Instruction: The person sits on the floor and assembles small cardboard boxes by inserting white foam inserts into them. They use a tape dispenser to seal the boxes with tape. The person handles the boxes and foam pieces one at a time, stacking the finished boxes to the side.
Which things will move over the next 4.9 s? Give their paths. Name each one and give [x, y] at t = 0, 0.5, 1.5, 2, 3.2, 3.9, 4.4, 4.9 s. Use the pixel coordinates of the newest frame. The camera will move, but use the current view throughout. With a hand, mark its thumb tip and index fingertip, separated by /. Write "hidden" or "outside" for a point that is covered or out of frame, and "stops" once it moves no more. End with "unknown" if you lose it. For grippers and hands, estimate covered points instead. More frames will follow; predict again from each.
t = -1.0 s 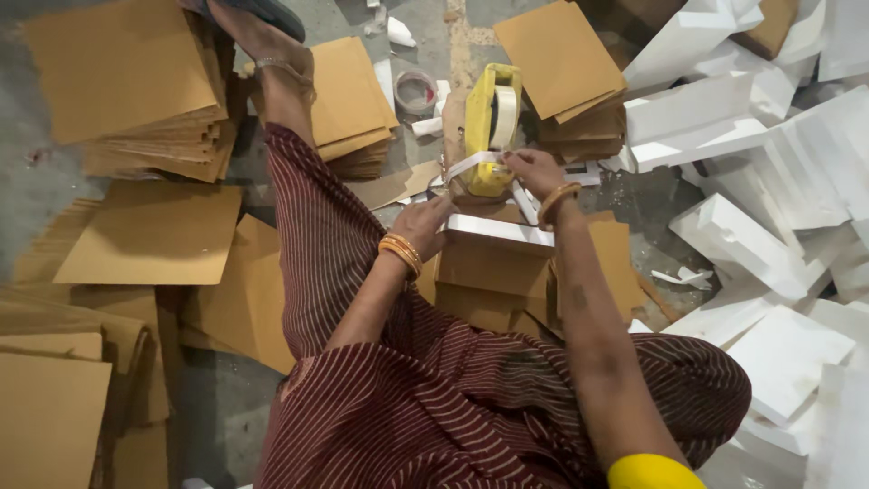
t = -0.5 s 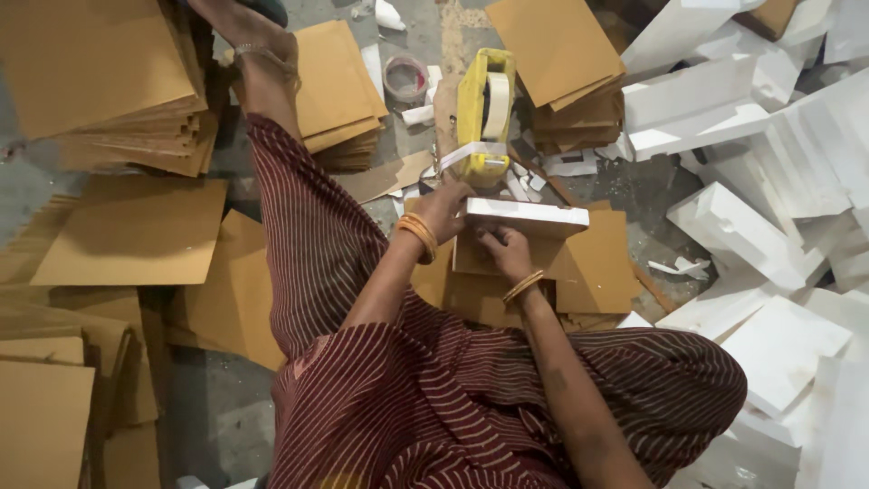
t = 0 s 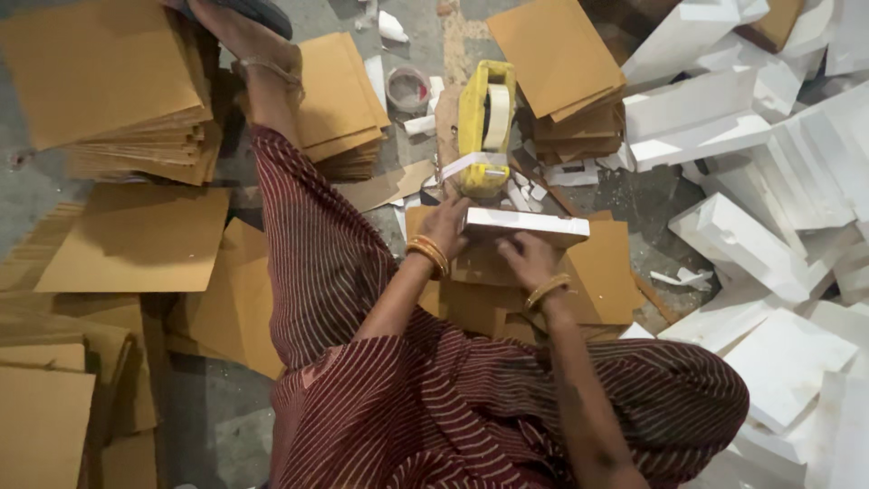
white foam block with brown cardboard faces: [523, 236] [518, 242] [507, 250] [442, 243] [455, 232] [461, 251] [469, 254] [502, 251]
left hand: [461, 234]/[469, 204] [459, 231]/[464, 210] [484, 247]/[465, 217] [443, 228]/[446, 210] [454, 223]/[459, 208] [466, 231]/[469, 225] [476, 242]/[481, 229] [451, 234]/[458, 218]
right hand: [496, 240]/[495, 235] [488, 203]/[488, 198] [531, 259]/[539, 228] [520, 255]/[522, 239] [505, 237]/[510, 228] [496, 226]/[488, 224] [515, 240]/[524, 220] [541, 191]/[532, 171]

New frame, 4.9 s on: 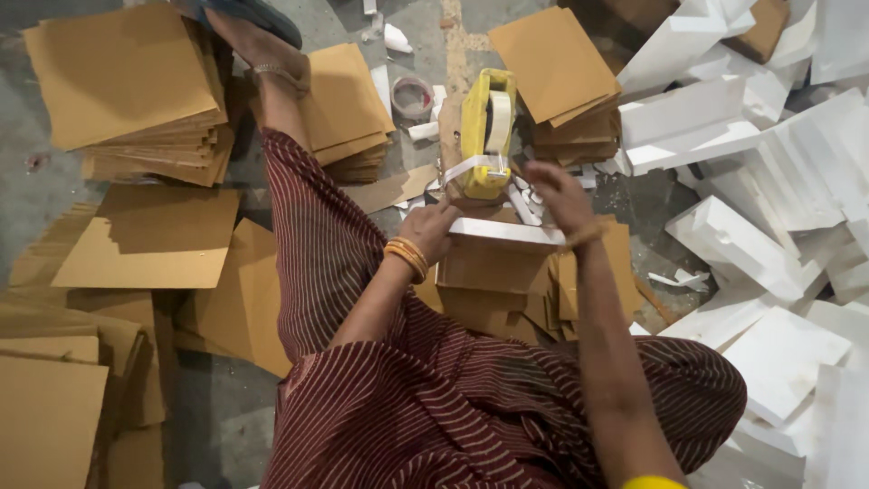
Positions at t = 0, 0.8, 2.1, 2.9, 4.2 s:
white foam block with brown cardboard faces: [498, 249] [515, 234] [506, 261] [520, 257] [234, 273]
left hand: [448, 233]/[455, 217] [461, 224]/[470, 199] [455, 237]/[469, 220] [491, 249]/[492, 212] [463, 333]/[467, 302]
right hand: [534, 190]/[526, 171] [475, 245]/[471, 236] [517, 236]/[519, 231] [523, 269]/[526, 236] [495, 281]/[493, 261]

